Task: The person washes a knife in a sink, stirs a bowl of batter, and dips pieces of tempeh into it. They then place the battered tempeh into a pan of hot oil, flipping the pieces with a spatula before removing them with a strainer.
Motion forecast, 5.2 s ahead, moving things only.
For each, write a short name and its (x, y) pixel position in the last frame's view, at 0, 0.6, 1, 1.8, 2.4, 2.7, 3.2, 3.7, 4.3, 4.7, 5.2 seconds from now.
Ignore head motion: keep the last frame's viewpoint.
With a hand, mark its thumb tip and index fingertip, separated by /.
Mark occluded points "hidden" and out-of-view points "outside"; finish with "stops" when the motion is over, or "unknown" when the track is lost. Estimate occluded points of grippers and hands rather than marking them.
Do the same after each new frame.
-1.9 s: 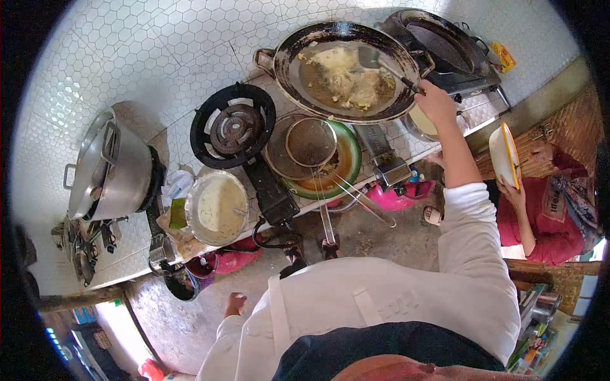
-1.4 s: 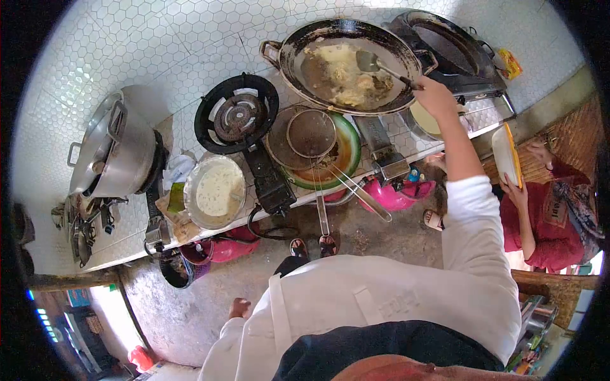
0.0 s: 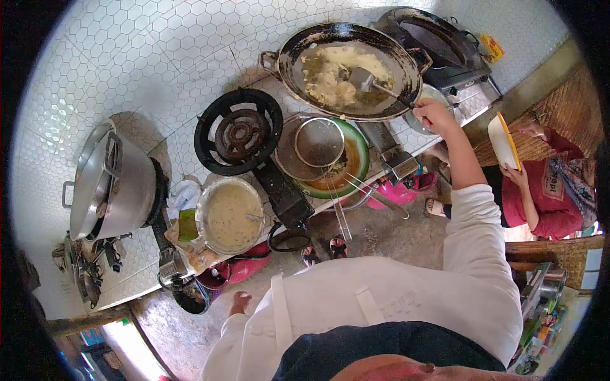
metal spatula with black handle: (381, 89) (356, 83) (382, 80) (379, 85) (428, 138) (457, 186) (467, 207) (468, 207) (478, 162) (384, 91) (359, 107)
left hand: (251, 296)/(246, 293) (254, 293)/(250, 291) (258, 297)/(253, 294) (257, 293)/(252, 289) (286, 274)/(276, 271) (422, 221)/(416, 220) (416, 183)/(417, 192) (414, 182)/(412, 191) (430, 227)/(424, 240) (324, 292)/(317, 291) (285, 319)/(284, 318)
right hand: (413, 111)/(414, 110) (397, 112)/(397, 103) (420, 105)/(419, 95) (413, 104)/(411, 93) (451, 175)/(448, 176) (474, 217)/(472, 215) (481, 232)/(480, 228) (483, 230)/(482, 227) (492, 189)/(488, 188) (411, 107)/(411, 101) (395, 130)/(393, 129)

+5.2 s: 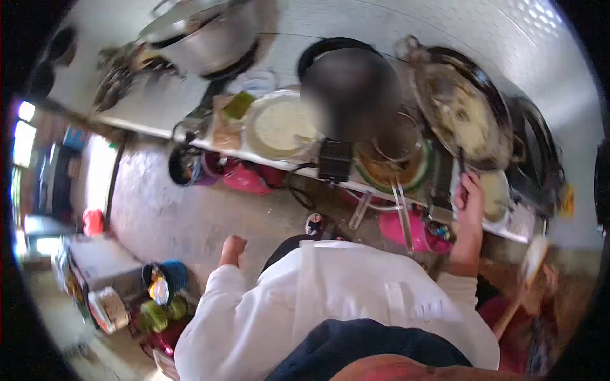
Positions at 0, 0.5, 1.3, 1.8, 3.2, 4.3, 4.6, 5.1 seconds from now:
metal spatula with black handle: (456, 133) (510, 157) (490, 143) (494, 139) (505, 132) (501, 146) (495, 138) (487, 132)
large battered tempeh fritter: (472, 129) (472, 129) (472, 129) (472, 129) (472, 129) (477, 128) (466, 127) (457, 131)
left hand: (242, 245)/(240, 244) (238, 236)/(238, 234) (249, 211)/(245, 210) (251, 223)/(251, 218) (261, 226)/(258, 226) (265, 228)/(259, 222) (261, 229)/(256, 226) (250, 232)/(247, 229)
right hand: (467, 174)/(464, 172) (519, 178)/(520, 171) (506, 162)/(506, 165) (503, 162)/(505, 170) (526, 161)/(526, 154) (527, 172)/(526, 172) (524, 157)/(524, 155) (516, 157)/(517, 149)

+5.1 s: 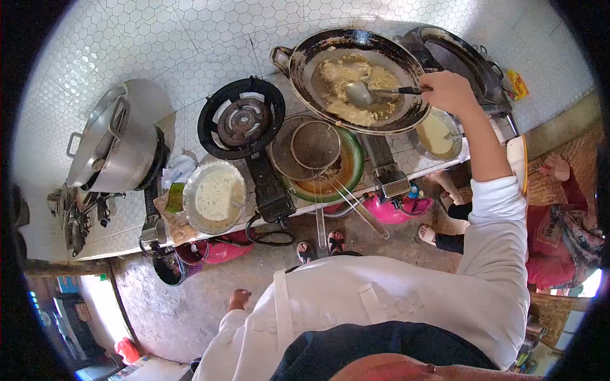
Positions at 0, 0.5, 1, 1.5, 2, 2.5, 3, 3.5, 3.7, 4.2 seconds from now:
metal spatula with black handle: (386, 91) (375, 103) (370, 82) (366, 81) (299, 113) (326, 168) (327, 174) stops
green banana leaf piece: (174, 197) (174, 197) (174, 197) (174, 197) (174, 197) (176, 195) (143, 186) hidden hidden hidden
crumpled white and blue paper wrappers: (178, 170) (178, 170) (178, 170) (178, 170) (178, 170) (178, 170) (178, 170) (178, 176) (180, 173) (161, 180)
large battered tempeh fritter: (355, 112) (364, 111) (374, 100) stops
left hand: (250, 293)/(248, 292) (242, 284)/(241, 284) (245, 282)/(242, 280) (252, 290)/(251, 289) (188, 249)/(186, 248) (176, 207)/(167, 198) (147, 195)/(140, 189) (179, 193)/(179, 184) (180, 193)/(175, 180) (160, 201)/(157, 192)
right hand: (428, 96)/(425, 87) (424, 106)/(414, 97) (411, 96)/(403, 86) (407, 93)/(405, 87) (341, 147)/(341, 146) (337, 211)/(349, 198) (270, 212)/(270, 194) (231, 230)/(223, 217) (232, 228)/(226, 217) (220, 221)/(213, 209)

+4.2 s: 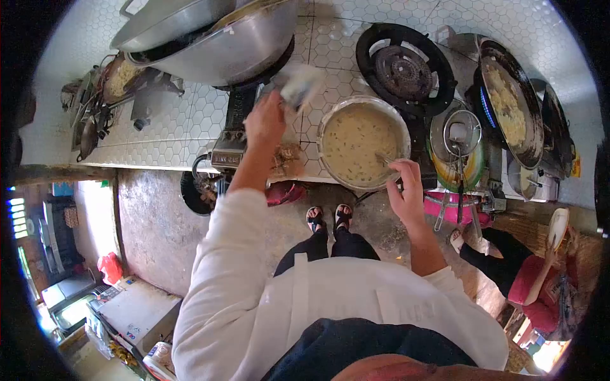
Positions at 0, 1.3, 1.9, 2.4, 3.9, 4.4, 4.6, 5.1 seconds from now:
crumpled white and blue paper wrappers: (297, 90) hidden hidden (178, 125) stops
white printed paper wrapper: hidden (544, 235) (535, 193) (531, 247) (287, 175) (273, 119) (268, 132) (275, 128)
brown paper wrapper: hidden hidden hidden hidden (311, 171) (285, 142) (281, 159) (271, 155)
left hand: (275, 117)/(275, 102) (301, 184)/(297, 171) (316, 267)/(311, 262) (388, 274)/(381, 271) (298, 180)/(295, 172) (262, 142)/(266, 140) (276, 143)/(280, 141) (272, 148)/(269, 133)
right hand: (392, 182)/(394, 165) (474, 286)/(476, 285) (520, 188)/(517, 192) (518, 247)/(517, 243) (334, 163)/(336, 156) (312, 137)/(309, 136) (294, 148)/(294, 144) (277, 147)/(280, 149)

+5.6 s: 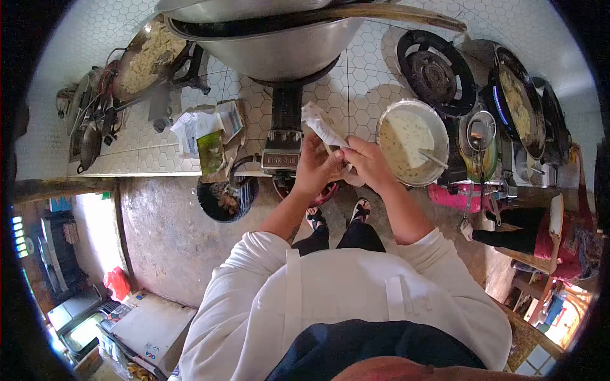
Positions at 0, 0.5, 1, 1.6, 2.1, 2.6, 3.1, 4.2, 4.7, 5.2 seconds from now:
white printed paper wrapper: (322, 127) (380, 104) (348, 88) stops
brown paper wrapper: (329, 150) (291, 143) (335, 147) (387, 169) (402, 150) (378, 168) (364, 110) (354, 103) stops
thin raw tempeh slice: hidden hidden hidden hidden hidden hidden (323, 160) (352, 151) (395, 154) (429, 156)
left hand: (337, 152)/(327, 135) (279, 145)/(286, 135) (320, 137)/(336, 136) (375, 156)/(389, 150) (370, 152)/(372, 144) (357, 166)/(367, 150) (312, 162)/(311, 151) (330, 139)/(352, 142) (367, 144)/(373, 141) (398, 145)/(399, 134)
right hand: (343, 152)/(347, 153) (389, 105)/(393, 103) (327, 147)/(331, 128) (389, 179)/(383, 149) (425, 142)/(412, 130) (382, 159)/(370, 153) (387, 94)/(383, 85) (372, 134)/(369, 119) (416, 141)/(407, 132) (446, 144)/(437, 138)

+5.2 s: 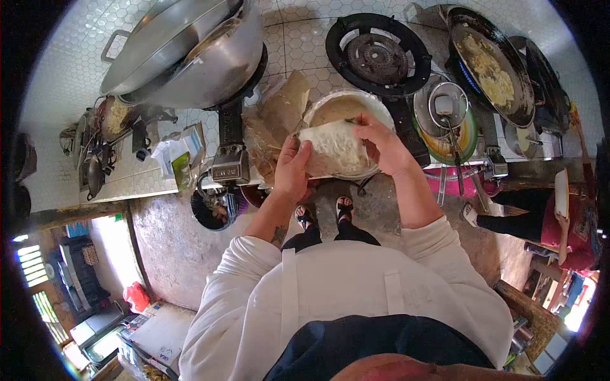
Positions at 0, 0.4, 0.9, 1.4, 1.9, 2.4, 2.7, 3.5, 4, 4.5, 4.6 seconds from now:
metal spatula with black handle: (452, 138) (452, 138) (452, 138) (452, 138) (452, 138) (452, 138) (452, 138) (460, 134) (484, 148) (523, 98) (520, 89)
thin raw tempeh slice: (333, 148) (341, 153) (343, 143) (301, 159) (225, 186) (296, 150) (339, 127) (346, 143) (346, 131) stops
raw tempeh slice on banana leaf: hidden hidden (347, 140) (345, 133) (304, 118) (271, 107) stops
left hand: (306, 142)/(310, 131) (324, 138)/(325, 127) (354, 155)/(346, 140) (292, 167)/(290, 154) (214, 188)/(211, 178) (295, 156)/(290, 137) (352, 135)/(349, 119) (347, 143)/(350, 135) (320, 164)/(317, 152) (269, 244)/(261, 236) (271, 266)/(269, 265)
right hand: (358, 130)/(349, 125) (374, 138)/(367, 139) (358, 143)/(356, 144) (365, 112)/(361, 114) (272, 89)/(274, 90) (407, 158)/(412, 148) (463, 167)/(468, 159) (476, 161)/(474, 154) (496, 181)/(492, 176) (535, 136)/(532, 120) (533, 112)/(529, 106)

